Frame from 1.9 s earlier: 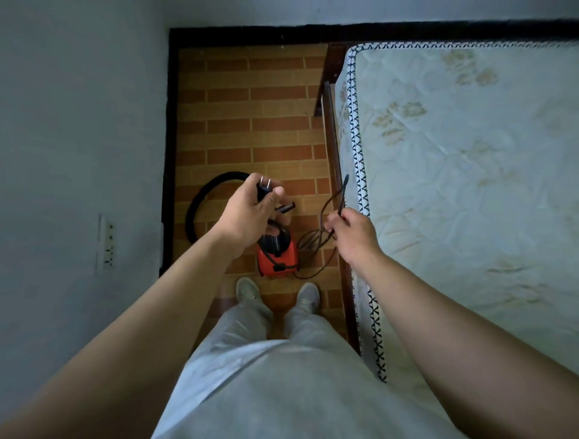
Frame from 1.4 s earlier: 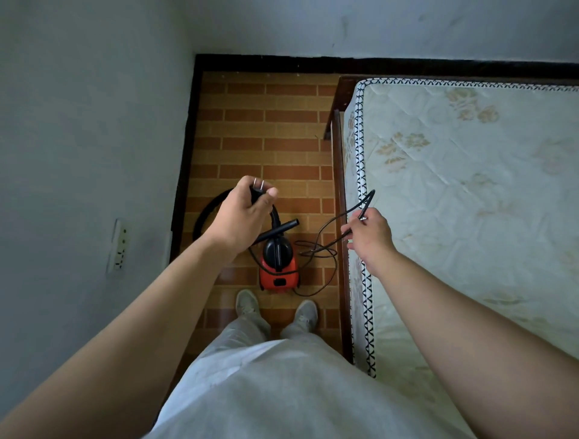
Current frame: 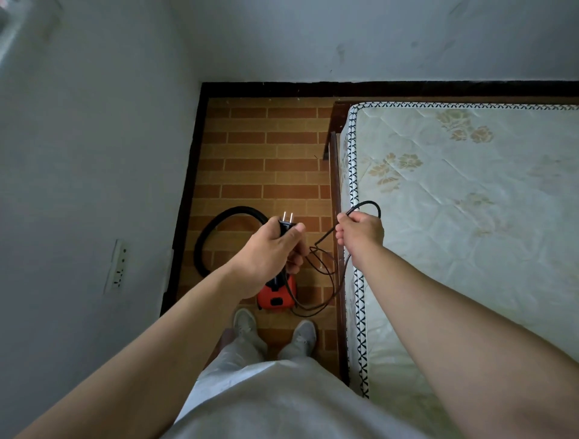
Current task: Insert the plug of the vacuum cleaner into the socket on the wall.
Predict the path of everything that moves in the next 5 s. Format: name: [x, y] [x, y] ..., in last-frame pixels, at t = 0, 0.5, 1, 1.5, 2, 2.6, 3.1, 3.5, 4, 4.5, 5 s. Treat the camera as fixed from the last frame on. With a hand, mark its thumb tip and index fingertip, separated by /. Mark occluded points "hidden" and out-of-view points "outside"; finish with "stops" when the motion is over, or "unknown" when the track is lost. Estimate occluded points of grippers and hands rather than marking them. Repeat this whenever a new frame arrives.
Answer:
black power plug: [286, 227] [255, 261] [172, 287] [89, 324] [107, 304] [121, 291] [131, 283] [127, 282] stops
black power cord: [342, 224] [297, 290] [216, 371] [151, 390] [188, 349] [167, 311] [174, 299] [173, 298] [171, 298] stops
left hand: [303, 225]/[302, 243] [269, 256]/[272, 268] [184, 280]/[195, 288] [83, 307]/[109, 313] [102, 302]/[116, 307] [121, 294]/[128, 292] [129, 288]/[136, 284] [126, 288]/[131, 283] [124, 287]/[129, 284] [121, 288]/[126, 286] [119, 289]/[125, 285]
right hand: [343, 215]/[337, 223] [317, 245]/[311, 246] [221, 289]/[206, 296] [96, 324]/[94, 347] [115, 304]/[116, 318] [128, 292]/[124, 296] [135, 284]/[133, 289] [134, 281]/[131, 287] [132, 281]/[129, 286] stops

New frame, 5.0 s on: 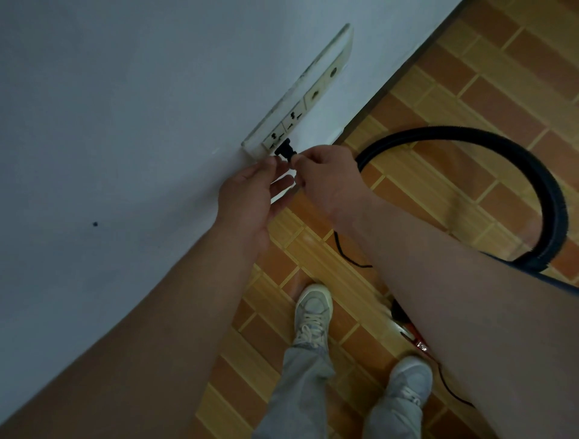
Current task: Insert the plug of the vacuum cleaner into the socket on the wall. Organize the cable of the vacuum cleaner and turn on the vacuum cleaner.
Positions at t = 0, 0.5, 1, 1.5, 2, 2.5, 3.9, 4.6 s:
black power cord: [351, 261] [353, 262] [379, 272] [379, 272] [379, 272] [477, 367] [417, 436] outside
left hand: [272, 161]/[285, 160] [274, 169]/[287, 168] [322, 242]/[322, 240] [466, 314]/[466, 310] [460, 351]/[467, 336] [452, 365]/[466, 349] [390, 403]/[390, 396] outside
right hand: [298, 155]/[289, 167] [290, 149]/[286, 165] [404, 236]/[394, 246] [513, 369]/[514, 372] [541, 397]/[536, 384] [476, 369]/[474, 360] outside outside/[443, 436]

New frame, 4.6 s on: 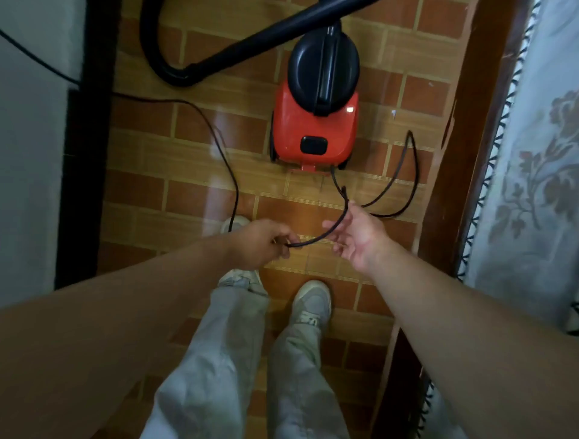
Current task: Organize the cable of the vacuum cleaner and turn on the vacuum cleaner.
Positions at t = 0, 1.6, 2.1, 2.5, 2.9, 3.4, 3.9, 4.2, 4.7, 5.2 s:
black power cord: [317, 239] [267, 262] [297, 299] stops
left hand: [282, 250]/[297, 247] [219, 278]/[222, 265] [220, 253]/[230, 227] [272, 231]/[277, 204] [344, 208]/[334, 180] [338, 141]/[324, 122] [276, 82]/[278, 80] [277, 84]/[276, 75] [303, 94]/[302, 77] [316, 77]/[315, 58]
right hand: [346, 205]/[335, 214] [282, 295]/[279, 292] [294, 270]/[287, 270] [360, 222]/[347, 223] [420, 180]/[412, 182] [410, 137]/[405, 137] [372, 89]/[379, 76] [349, 78]/[354, 77] [329, 57]/[331, 67] [348, 38]/[345, 48]

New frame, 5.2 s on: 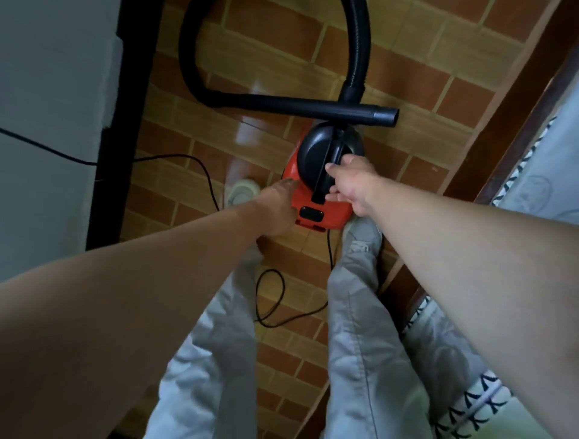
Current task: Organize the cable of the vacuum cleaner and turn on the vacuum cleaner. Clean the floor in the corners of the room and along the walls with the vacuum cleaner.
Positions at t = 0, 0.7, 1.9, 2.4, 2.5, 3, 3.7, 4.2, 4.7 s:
left hand: [288, 203]/[297, 175] [274, 182]/[288, 149] [283, 189]/[281, 141] [281, 194]/[278, 142] [279, 189]/[277, 142] [280, 192]/[279, 143] [241, 153]/[250, 98] [253, 95]/[261, 54] [253, 101]/[266, 65]
right hand: [329, 164]/[331, 161] [322, 183]/[323, 177] [302, 200]/[352, 185] [303, 200]/[348, 187] [303, 201]/[347, 188] [301, 201]/[350, 186] [336, 154]/[349, 146] [272, 89]/[291, 99] [282, 67]/[281, 97]

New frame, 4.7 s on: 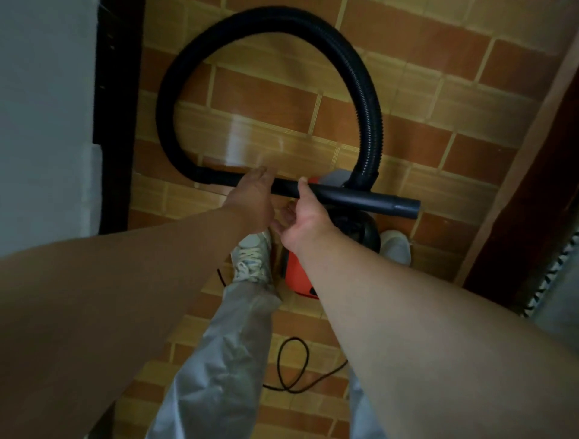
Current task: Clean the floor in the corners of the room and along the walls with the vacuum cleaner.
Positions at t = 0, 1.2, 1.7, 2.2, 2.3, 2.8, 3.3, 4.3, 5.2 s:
black vacuum wand with hose: [308, 191] outside hidden hidden hidden hidden hidden hidden hidden
left hand: [262, 203]/[269, 161] outside unknown
right hand: [293, 174]/[291, 193] outside unknown

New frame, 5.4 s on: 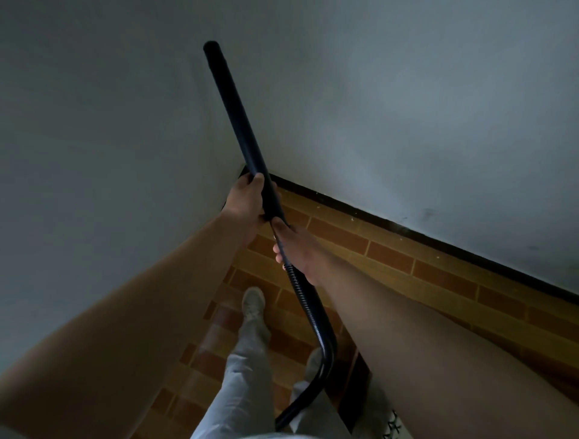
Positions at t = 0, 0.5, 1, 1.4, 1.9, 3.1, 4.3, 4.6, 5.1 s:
black vacuum wand with hose: [249, 145] [243, 133] [258, 182] [258, 216] [254, 228] [253, 215] [261, 204] [261, 201] [266, 217]
left hand: [259, 177]/[268, 178] [249, 156]/[254, 158] [264, 199]/[266, 203] [262, 229]/[265, 230] [258, 237]/[261, 238] [257, 219]/[248, 214] [263, 208]/[258, 204] [262, 204]/[257, 199] [268, 223]/[263, 216]
right hand: [269, 216]/[267, 236] [251, 186]/[251, 205] [267, 220]/[265, 231] [268, 242]/[267, 254] [264, 248]/[264, 260] [263, 231]/[264, 240] [268, 220]/[267, 231] [265, 217]/[264, 227] [268, 233]/[265, 245]

